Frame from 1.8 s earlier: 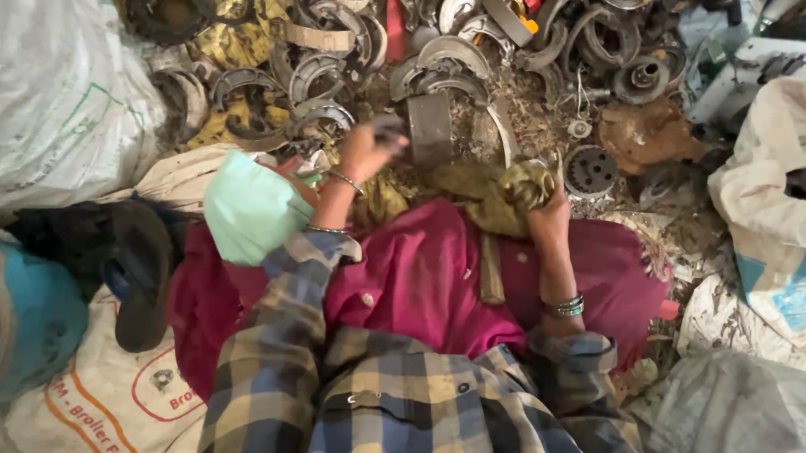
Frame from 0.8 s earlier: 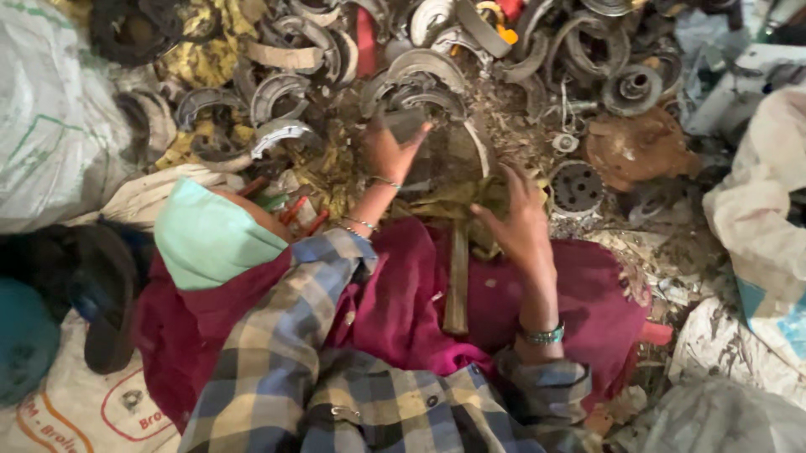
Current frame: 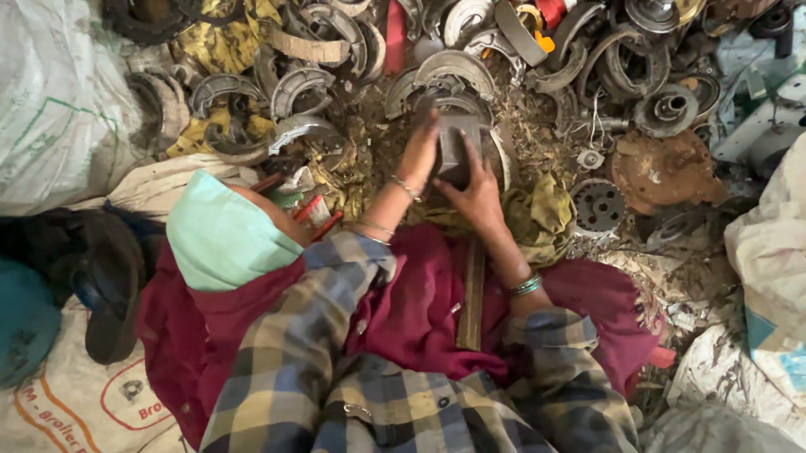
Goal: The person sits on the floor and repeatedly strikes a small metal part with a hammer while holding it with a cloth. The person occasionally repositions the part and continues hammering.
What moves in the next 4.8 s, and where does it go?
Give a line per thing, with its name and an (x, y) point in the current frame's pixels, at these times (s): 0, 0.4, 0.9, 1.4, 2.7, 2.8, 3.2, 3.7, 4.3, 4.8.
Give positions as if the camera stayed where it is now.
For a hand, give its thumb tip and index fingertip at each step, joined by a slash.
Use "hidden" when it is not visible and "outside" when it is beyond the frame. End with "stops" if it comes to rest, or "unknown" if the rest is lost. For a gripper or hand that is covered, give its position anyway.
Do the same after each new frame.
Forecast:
grey metal anvil block: (457, 146) (445, 147) (462, 145) (460, 145) (437, 147) (435, 149) (439, 148) (434, 147) (432, 131) (433, 142)
left hand: (435, 117)/(434, 107) (420, 129)/(421, 115) (433, 133)/(435, 120) (380, 128)/(372, 103) (392, 154)/(397, 151) (393, 156)/(397, 152) (418, 128)/(404, 153) (438, 148)/(437, 140) stops
right hand: (436, 186)/(468, 133) (422, 186)/(454, 136) (435, 176)/(473, 137) (450, 166)/(491, 130) (421, 179)/(473, 137) (419, 181)/(472, 138) (421, 189)/(478, 141) (449, 164)/(459, 151) stops

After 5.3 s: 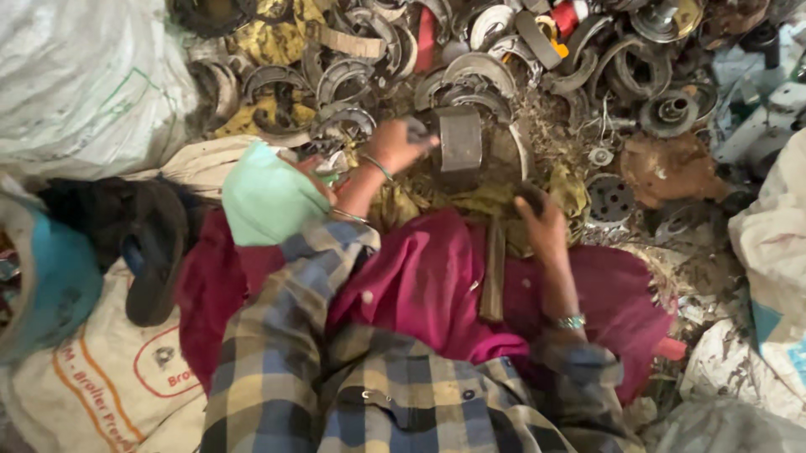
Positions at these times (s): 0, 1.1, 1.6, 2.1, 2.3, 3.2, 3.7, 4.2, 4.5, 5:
olive-yellow rag: (535, 199) (524, 200) (542, 195) (484, 225) (457, 264) (507, 231) (519, 235) (523, 206) (531, 205) (489, 196)
curved grey brake shoe: (338, 72) (305, 47) (258, 30) (434, 109) (476, 133) (560, 200) (581, 202) (588, 200) (594, 201) (506, 190)
left hand: (434, 141)/(420, 133) (299, 73)/(293, 78) (291, 56)/(255, 45) (449, 144)/(423, 130) (469, 167)/(453, 152) (484, 183)/(491, 151) (489, 234)/(508, 213) (445, 209)/(456, 173) (472, 223)/(487, 197) (486, 221)/(495, 178)
right hand: (516, 199)/(526, 185) (544, 214)/(565, 188) (564, 196)/(584, 182) (508, 225)/(511, 204) (463, 266)/(457, 235) (527, 221)/(559, 200) (548, 218)/(589, 198) (556, 197)/(591, 192) (559, 193)/(597, 192) (465, 207)/(510, 190)

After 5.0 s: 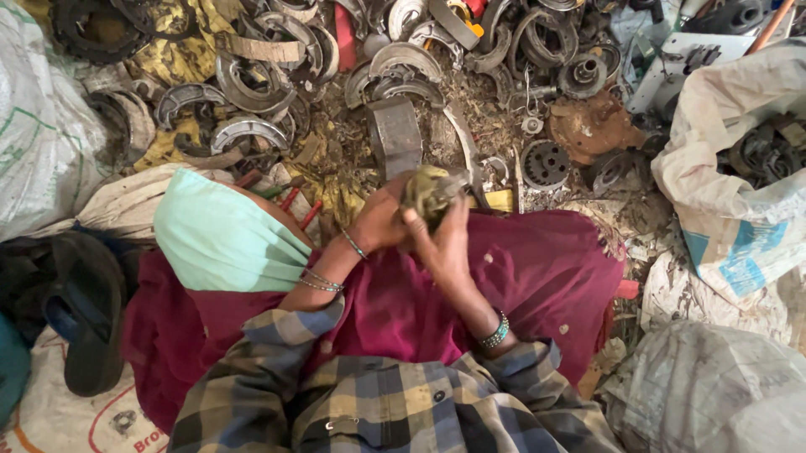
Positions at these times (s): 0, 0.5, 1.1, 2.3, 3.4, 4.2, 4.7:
olive-yellow rag: (431, 195) (337, 170) (347, 169) (364, 173) stops
wooden-handled hammer: (452, 246) (446, 234) (442, 228) (390, 200) (491, 128) (597, 121) (524, 83)
curved grey brake shoe: (446, 189) (358, 137) (364, 142) (374, 145) stops
left hand: (431, 223)/(433, 179) (349, 167)/(332, 134) (359, 164)/(340, 134) (362, 164)/(351, 154) stops
right hand: (408, 213)/(450, 188) (437, 219)/(452, 188) (453, 208)/(442, 217) (402, 191)/(424, 184) (506, 135)/(529, 87) (439, 154)/(454, 152) (540, 94)/(562, 44)

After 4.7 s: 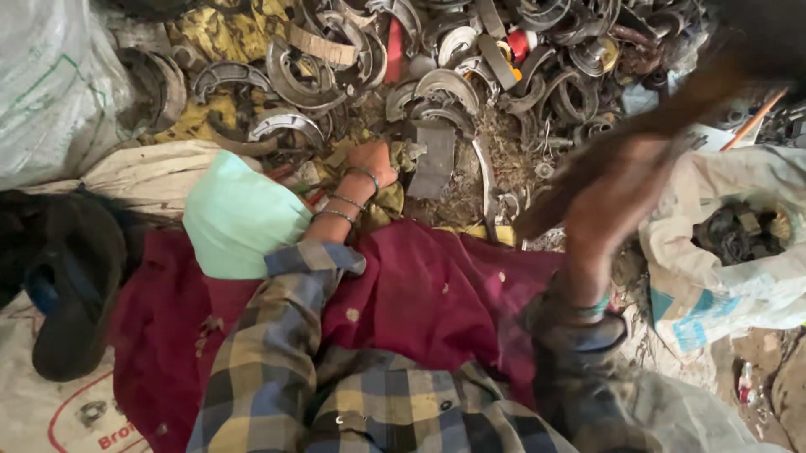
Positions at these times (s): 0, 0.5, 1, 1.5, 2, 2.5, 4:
olive-yellow rag: (390, 180) (389, 180) (392, 180) (393, 184) (400, 190) (401, 207) (420, 229)
wooden-handled hammer: (655, 132) (505, 179) (459, 187) (522, 171) (493, 246) (509, 248) (509, 248)
curved grey brake shoe: (408, 152) (406, 150) (404, 151) (410, 152) (431, 178) (494, 186) hidden
left hand: (387, 170)/(381, 161) (388, 169)/(381, 159) (390, 168)/(384, 159) (395, 173)/(384, 159) (392, 203)/(388, 174) (405, 214)/(419, 194) (260, 91)/(244, 82)
right hand: (643, 143)/(662, 107) (501, 180)/(509, 180) (468, 198)/(473, 199) (519, 179)/(510, 180) (487, 226)/(501, 202) (538, 197)/(537, 189) (439, 246)/(447, 209)

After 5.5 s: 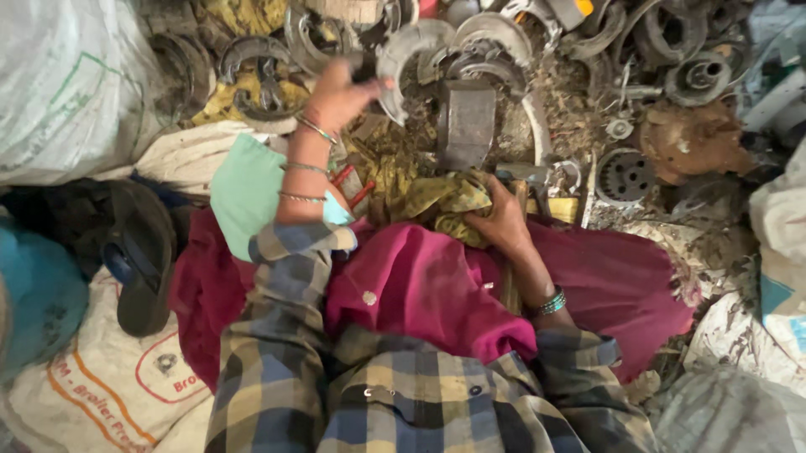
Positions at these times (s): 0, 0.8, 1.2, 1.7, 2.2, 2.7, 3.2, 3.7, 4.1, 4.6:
olive-yellow rag: (441, 201) (508, 188) (542, 174) (550, 159) (486, 132) (433, 138) (429, 125) (429, 122) (433, 118) (438, 127)
wooden-handled hammer: (518, 220) (518, 220) (518, 220) (518, 220) (518, 220) (528, 215) (526, 223) (526, 224) (535, 191) (494, 173)
shiny silver brake shoe: (401, 53) (536, 134) (636, 138) (604, 141) (498, 116) (456, 98) (447, 104) (443, 108) (447, 107) (454, 112)
left hand: (390, 85)/(384, 75) (493, 178)/(511, 159) (483, 192)/(494, 138) (507, 188)/(530, 171) (483, 174)/(491, 135) (433, 145)/(434, 71) (428, 132)/(419, 99) (430, 125)/(424, 93) (425, 125)/(425, 95) (424, 127)/(425, 102)
right hand: (464, 216)/(473, 172) (502, 188)/(522, 170) (565, 171)/(595, 159) (537, 172)/(592, 159) (464, 209)/(507, 159) (506, 189)/(507, 174) (533, 196)/(546, 180) (516, 209)/(510, 217) (504, 211)/(534, 196) (477, 182)/(506, 163)

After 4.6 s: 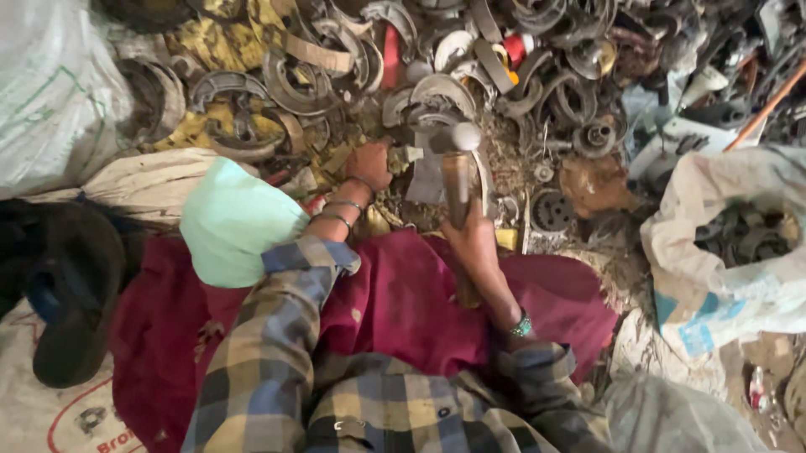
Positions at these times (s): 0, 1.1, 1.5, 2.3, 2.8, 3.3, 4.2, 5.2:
wooden-handled hammer: (460, 201) (659, 177) (566, 145) (680, 168) (574, 150) (456, 189) (581, 138) (526, 179)
left hand: (383, 164)/(384, 142) (383, 169)/(386, 150) (385, 166)/(386, 157) (385, 169)/(388, 161) (381, 162)/(382, 150) (381, 163)/(380, 158) stops
right hand: (445, 209)/(468, 193) (529, 166)/(552, 145) (546, 182)/(548, 173) (646, 170)/(667, 141) (554, 180)/(552, 182) (452, 200)/(465, 198) (567, 168)/(562, 158) (484, 177)/(496, 170)

